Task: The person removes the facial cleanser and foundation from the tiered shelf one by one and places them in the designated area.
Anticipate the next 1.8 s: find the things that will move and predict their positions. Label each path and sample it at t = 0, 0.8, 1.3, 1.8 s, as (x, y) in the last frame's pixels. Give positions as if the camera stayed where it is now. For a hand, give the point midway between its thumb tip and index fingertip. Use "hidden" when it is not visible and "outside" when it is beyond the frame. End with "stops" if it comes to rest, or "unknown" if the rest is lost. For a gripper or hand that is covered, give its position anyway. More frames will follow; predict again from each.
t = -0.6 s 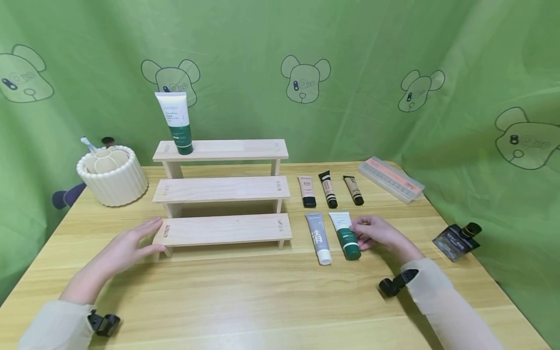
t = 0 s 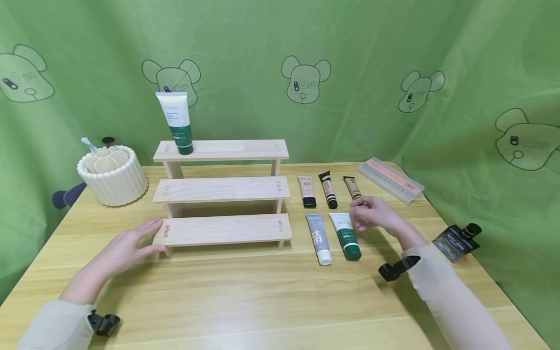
right hand: (363, 208) (298, 166) (249, 146) (213, 114)

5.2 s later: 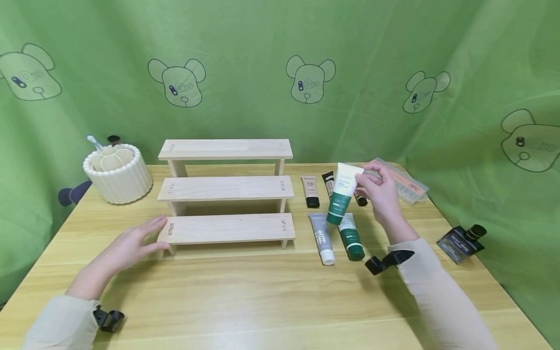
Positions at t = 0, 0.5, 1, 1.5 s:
white and green facial cleanser tube: (343, 193) (371, 217) (378, 235) (380, 235)
right hand: (371, 172) (391, 194) (390, 211) (391, 213)

